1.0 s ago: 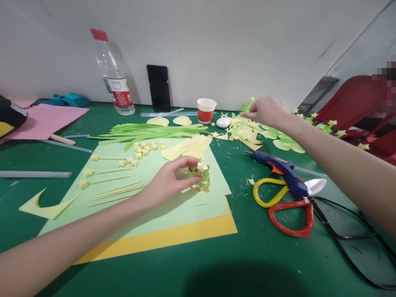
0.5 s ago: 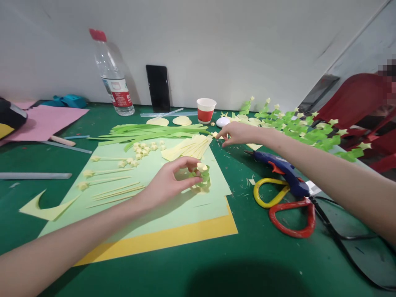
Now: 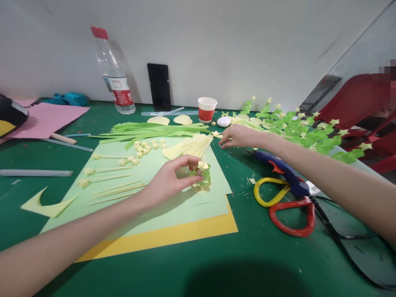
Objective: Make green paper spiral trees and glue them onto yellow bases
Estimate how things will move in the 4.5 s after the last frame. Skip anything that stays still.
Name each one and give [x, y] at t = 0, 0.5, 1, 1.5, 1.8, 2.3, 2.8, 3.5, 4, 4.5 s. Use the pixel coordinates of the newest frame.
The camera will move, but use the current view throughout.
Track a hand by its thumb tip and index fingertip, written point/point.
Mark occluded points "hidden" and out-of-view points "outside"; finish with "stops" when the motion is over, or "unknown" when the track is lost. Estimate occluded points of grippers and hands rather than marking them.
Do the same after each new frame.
right hand: [221, 148]/[222, 146] [223, 139]/[226, 136] [231, 149]/[233, 147] [227, 152]/[232, 150] [228, 152]/[231, 149] [227, 153]/[230, 150] [230, 146]/[234, 143] [229, 150]/[232, 149] [225, 156]/[230, 154] unknown

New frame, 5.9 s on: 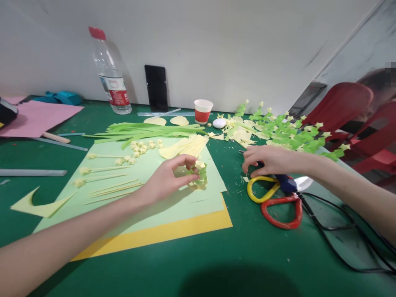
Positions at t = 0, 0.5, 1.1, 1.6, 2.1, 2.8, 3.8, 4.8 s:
small pale yellow paper scrap: [246, 179] [244, 179] [239, 161] [237, 150] stops
left hand: [199, 175]/[199, 169] [199, 175]/[199, 168] [198, 176]/[200, 169] [199, 175]/[200, 169] [199, 176]/[200, 169] [200, 176]/[200, 166] [202, 181]/[200, 168] [205, 146]/[215, 156]
right hand: [247, 176]/[247, 176] [239, 180]/[242, 181] [238, 148]/[238, 154] [237, 128]/[243, 135] [208, 163]/[208, 163] [204, 172]/[201, 172] [208, 173]/[201, 176] [204, 170]/[200, 171]

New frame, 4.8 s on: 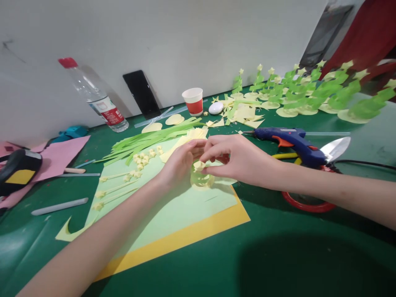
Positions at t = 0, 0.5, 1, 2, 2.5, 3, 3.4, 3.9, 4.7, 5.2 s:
green paper spiral tree with yellow star and base: [201, 174] [195, 173] [193, 173] [215, 127] [211, 145] [210, 145] [211, 145] [212, 140] [213, 104] [228, 76]
left hand: [198, 141]/[212, 149] [191, 137]/[211, 147] [187, 134]/[205, 143] [211, 182]/[209, 175] [197, 183]/[197, 196] [189, 170]/[197, 204] [194, 174]/[193, 191] [194, 170]/[189, 191] [212, 167]/[191, 117] [211, 167]/[214, 185]
right hand: [203, 168]/[198, 170] [208, 166]/[195, 163] [192, 171]/[186, 169] [210, 112]/[233, 123] [200, 117]/[212, 135] [205, 124]/[219, 140] [208, 118]/[221, 141] unknown

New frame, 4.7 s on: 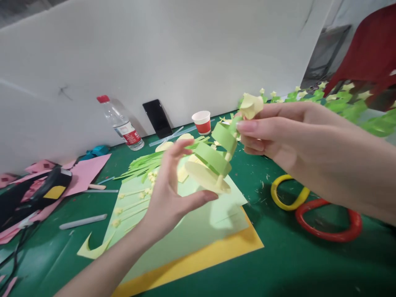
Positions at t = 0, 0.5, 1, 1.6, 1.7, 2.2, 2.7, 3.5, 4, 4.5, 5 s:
green paper spiral tree with yellow star and base: [222, 147] [232, 122] outside [257, 72] [257, 74] [256, 88] [271, 74] [311, 34] [220, 157] [207, 197] [205, 195]
left hand: [223, 194]/[204, 148] [222, 189]/[225, 207] [223, 194]/[222, 209] [250, 157]/[243, 182] [262, 172]/[271, 174] [229, 134]/[223, 106] [220, 138]/[224, 142] [232, 166]/[229, 181] [214, 163]/[217, 156] [184, 180]/[191, 172] [185, 182]/[193, 173]
right hand: [228, 127]/[234, 150] [243, 102]/[267, 117] outside/[334, 34] [276, 59]/[296, 63] [277, 59]/[296, 64] [269, 65]/[278, 66] [284, 51]/[293, 50] [321, 24]/[337, 15] [222, 149]/[235, 151] [209, 194]/[208, 197] [213, 191]/[200, 184]

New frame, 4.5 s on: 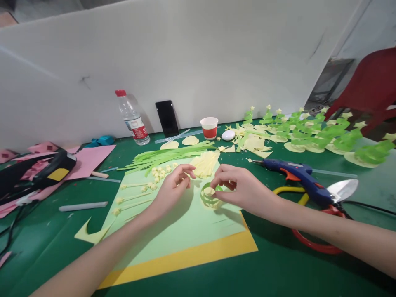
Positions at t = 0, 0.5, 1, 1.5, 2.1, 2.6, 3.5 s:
green paper spiral tree with yellow star and base: [211, 196] [209, 194] [209, 194] [209, 194] [204, 191] [192, 168] [190, 172]
left hand: [188, 178]/[195, 172] [189, 180]/[197, 173] [190, 177]/[197, 172] [187, 186]/[199, 173] [204, 193]/[206, 185] [190, 168]/[182, 167] [194, 179]/[183, 174]
right hand: [212, 194]/[211, 196] [216, 192]/[205, 183] [223, 177]/[213, 171] [221, 180]/[213, 177] [224, 172]/[215, 171] [230, 152]/[235, 157] [220, 182]/[217, 177]

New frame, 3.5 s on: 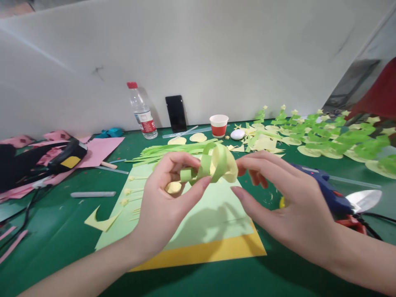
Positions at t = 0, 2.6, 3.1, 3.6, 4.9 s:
green paper spiral tree with yellow star and base: [208, 168] [245, 214] [243, 211] [224, 186] [221, 180]
right hand: [237, 181]/[234, 176] [257, 183]/[310, 217] [258, 188]/[257, 209] [249, 181]/[225, 201] [243, 189]/[228, 170]

